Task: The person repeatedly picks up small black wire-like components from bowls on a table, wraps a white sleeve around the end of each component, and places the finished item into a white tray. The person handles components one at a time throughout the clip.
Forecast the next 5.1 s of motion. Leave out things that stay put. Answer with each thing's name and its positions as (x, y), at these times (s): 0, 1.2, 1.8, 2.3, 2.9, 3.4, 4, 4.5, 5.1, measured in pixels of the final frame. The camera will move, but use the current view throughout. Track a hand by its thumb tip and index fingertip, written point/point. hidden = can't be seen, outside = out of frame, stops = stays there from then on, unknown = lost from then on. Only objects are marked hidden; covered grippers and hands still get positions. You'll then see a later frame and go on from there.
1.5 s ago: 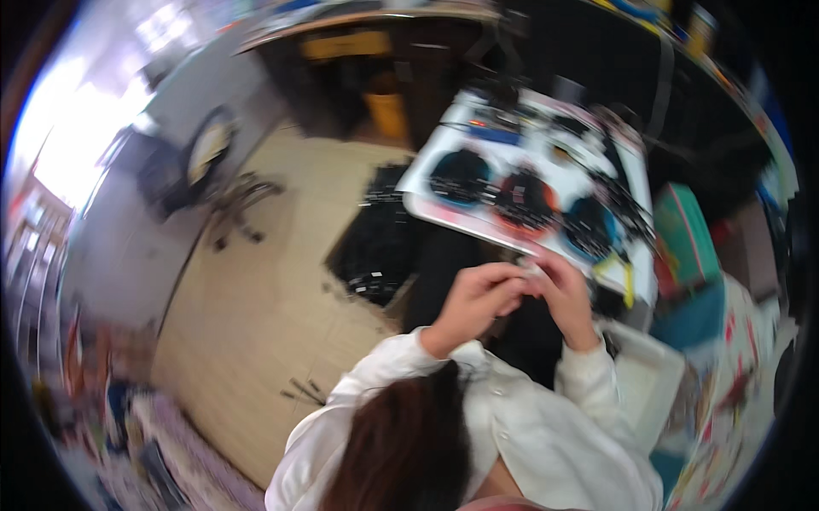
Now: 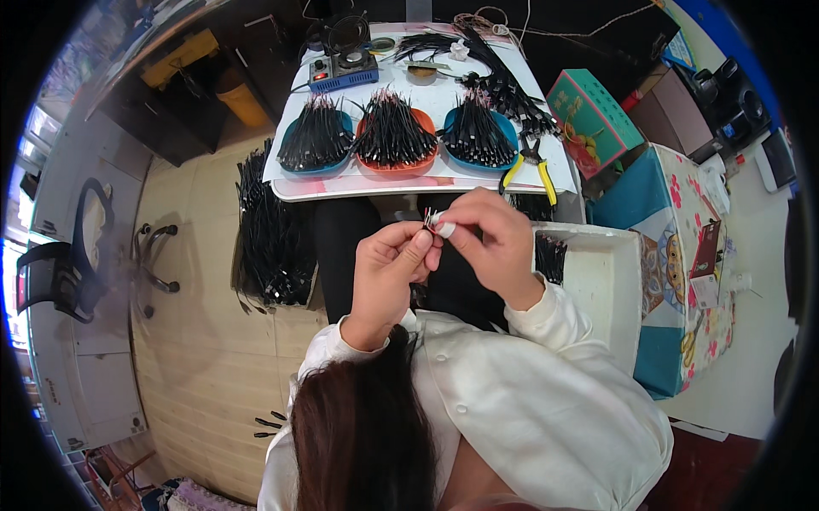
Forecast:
black cable bundle with stripped wire ends: (429, 224) (441, 250) (436, 257) (444, 262) (451, 260) (448, 255) (451, 263) (448, 277) (435, 283)
left hand: (423, 232)/(437, 235) (438, 252)/(450, 259) (440, 257)/(449, 264) (437, 263)/(440, 276) (448, 271)/(447, 268) (441, 264)/(446, 264) (444, 271)/(454, 272) (437, 283)/(446, 284) (422, 282)/(435, 278)
right hand: (446, 226)/(445, 217) (448, 238)/(441, 232) (439, 253)/(462, 244) (467, 264)/(457, 240) (465, 261)/(467, 254) (469, 255)/(465, 242) (472, 265)/(465, 251) (465, 281)/(459, 264) (465, 262)/(456, 237)

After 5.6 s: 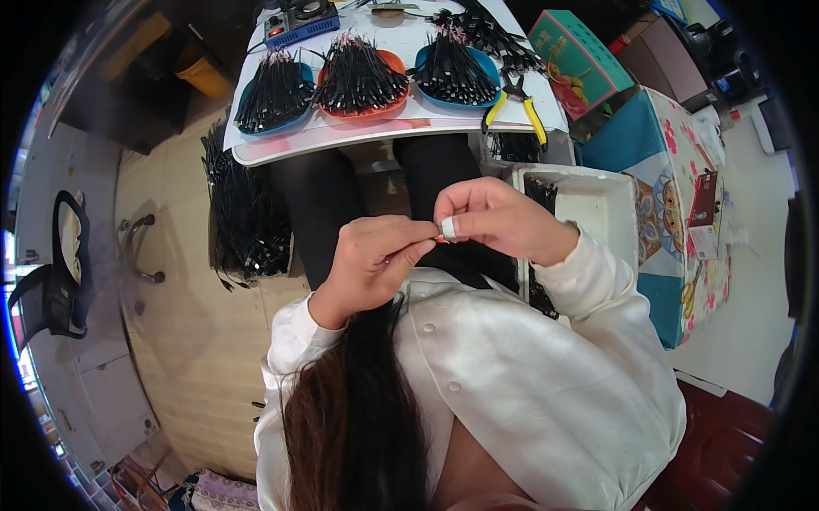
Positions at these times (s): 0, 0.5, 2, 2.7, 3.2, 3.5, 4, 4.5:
black cable bundle with stripped wire ends: (436, 239) (433, 234) (352, 39) (311, 101) (301, 105) (267, 109) (261, 118) (264, 105)
left hand: (426, 241)/(431, 237) (422, 235)/(433, 227) outside (372, 16)/(374, 18) (356, 10)/(356, 8) (289, 15)/(287, 15) (290, 22)/(289, 19) (294, 9)/(292, 7)
right hand: (447, 235)/(442, 229) (455, 227)/(453, 216) (419, 159)/(405, 144) (391, 210)/(375, 193) (394, 206)/(377, 195) (390, 212)/(378, 207) stops

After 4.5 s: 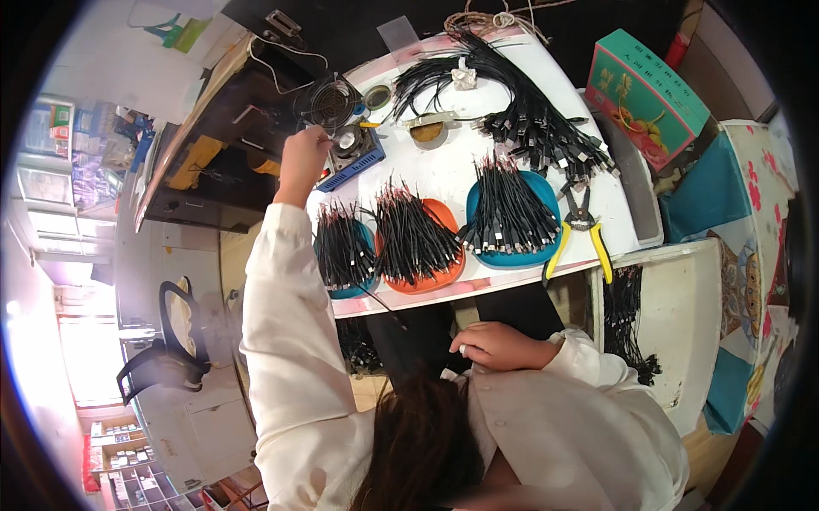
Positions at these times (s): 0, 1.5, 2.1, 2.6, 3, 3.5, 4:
black cable bundle with stripped wire ends: (335, 255) (612, 337) hidden hidden hidden hidden hidden
short black connector cable: hidden hidden (328, 240) (337, 289) (392, 357) (426, 365) (420, 373)
short black connector cable: hidden hidden (425, 213) (389, 219) (404, 352) (432, 361) (423, 373)
left hand: (330, 145)/(327, 141) (347, 236)/(343, 235) (324, 222)/(322, 224) (332, 290)/(341, 286) (378, 348)/(382, 340) (421, 367)/(421, 352) (413, 370)/(417, 360)
right hand: (465, 350)/(457, 348) (602, 318)/(613, 320) (431, 207)/(445, 205) (393, 222)/(395, 212) (407, 360)/(411, 348) (438, 362)/(439, 352) (433, 383)/(440, 379)

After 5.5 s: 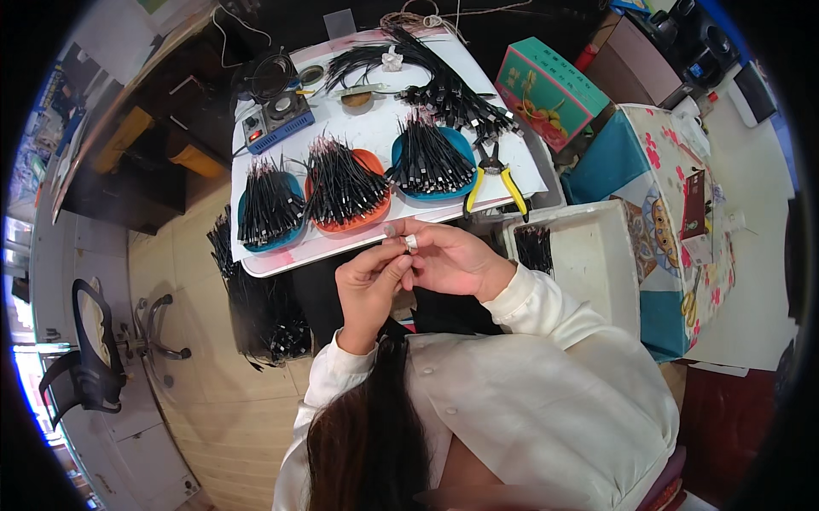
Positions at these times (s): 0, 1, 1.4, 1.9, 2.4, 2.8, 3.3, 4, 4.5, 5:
short black connector cable: (408, 255) (392, 252) (397, 256) (410, 264) (393, 259) (383, 264) (380, 241) (393, 258) (403, 267) (421, 278)
short black connector cable: (408, 255) (392, 252) (397, 256) (410, 264) (395, 262) (386, 266) (383, 244) hidden hidden hidden
short black connector cable: hidden hidden hidden hidden (452, 160) (450, 160) (415, 204) (399, 255) (407, 264) hidden
left hand: (408, 260)/(412, 247) (386, 258)/(396, 250) (390, 260)/(399, 251) (408, 266)/(419, 254) (387, 239)/(399, 232) (373, 240)/(386, 231) (358, 205)/(372, 198) (390, 261)/(402, 244) (392, 274)/(401, 256) (418, 282)/(430, 281)
right hand: (418, 240)/(388, 234) (404, 239)/(394, 227) (405, 246)/(400, 240) (411, 245)/(406, 245) (452, 149)/(458, 143) (451, 150)/(457, 149) (417, 200)/(416, 195) (408, 254)/(409, 244) (421, 258)/(416, 253) (425, 265)/(416, 262)

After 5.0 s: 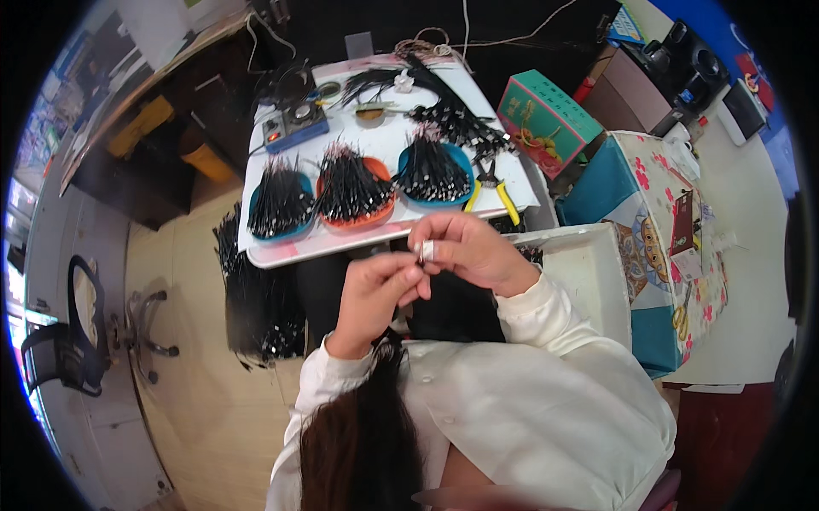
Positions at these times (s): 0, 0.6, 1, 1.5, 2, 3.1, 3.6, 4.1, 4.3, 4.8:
short black connector cable: (420, 263) (396, 245) (375, 247) (361, 249) (366, 259) (401, 264) (411, 278) (425, 292) (420, 287) (423, 293)
long black USB cable: hidden (463, 108) (470, 88) (471, 90) (383, 231) (404, 261) hidden hidden hidden hidden
left hand: (417, 268)/(428, 268) (394, 240)/(404, 245) (373, 237)/(385, 239) (344, 219)/(358, 216) (359, 259)/(376, 264) (396, 271)/(410, 261) (407, 278)/(421, 280) (420, 298)/(434, 297) (418, 292)/(431, 295) (428, 298)/(433, 306)
right hand: (424, 248)/(416, 247) (460, 102)/(472, 101) (465, 87)/(472, 93) (460, 61)/(462, 63) (412, 270)/(405, 257) (418, 260)/(412, 253) (427, 265)/(413, 263) (430, 277)/(420, 273) (426, 275)/(412, 273) (423, 288)/(444, 283)

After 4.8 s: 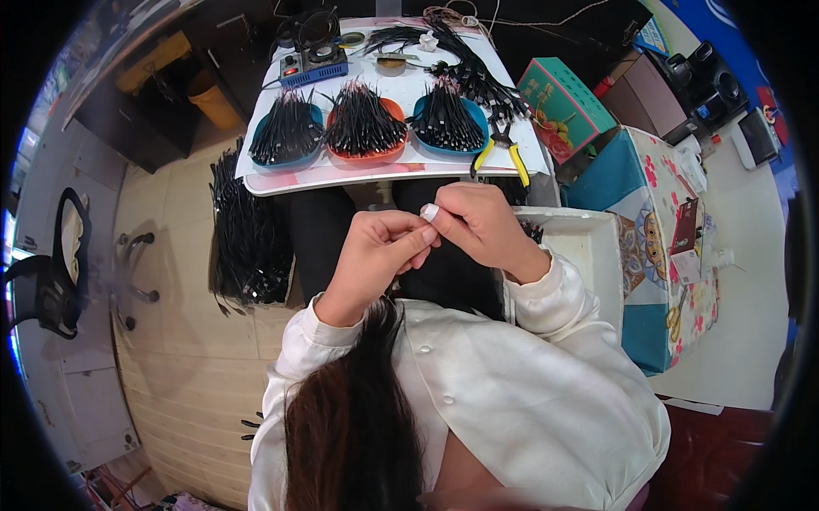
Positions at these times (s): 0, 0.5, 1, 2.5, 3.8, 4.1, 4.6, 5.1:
short black connector cable: (429, 226) (443, 247) (445, 245) (440, 244) (420, 266) (427, 271) (438, 272) (432, 257)
left hand: (434, 231)/(438, 242) (435, 250)/(439, 263) (441, 254)/(439, 264) (438, 256)/(439, 252) (405, 267)/(417, 263) (411, 265)/(424, 270) (429, 270)/(437, 269) (421, 258)/(429, 254)
right hand: (430, 219)/(452, 220) (459, 254)/(450, 231) (459, 244)/(460, 233) (458, 245)/(459, 234) (452, 257)/(453, 240) (454, 267)/(447, 256) (452, 269)/(451, 265) (454, 260)/(453, 245)

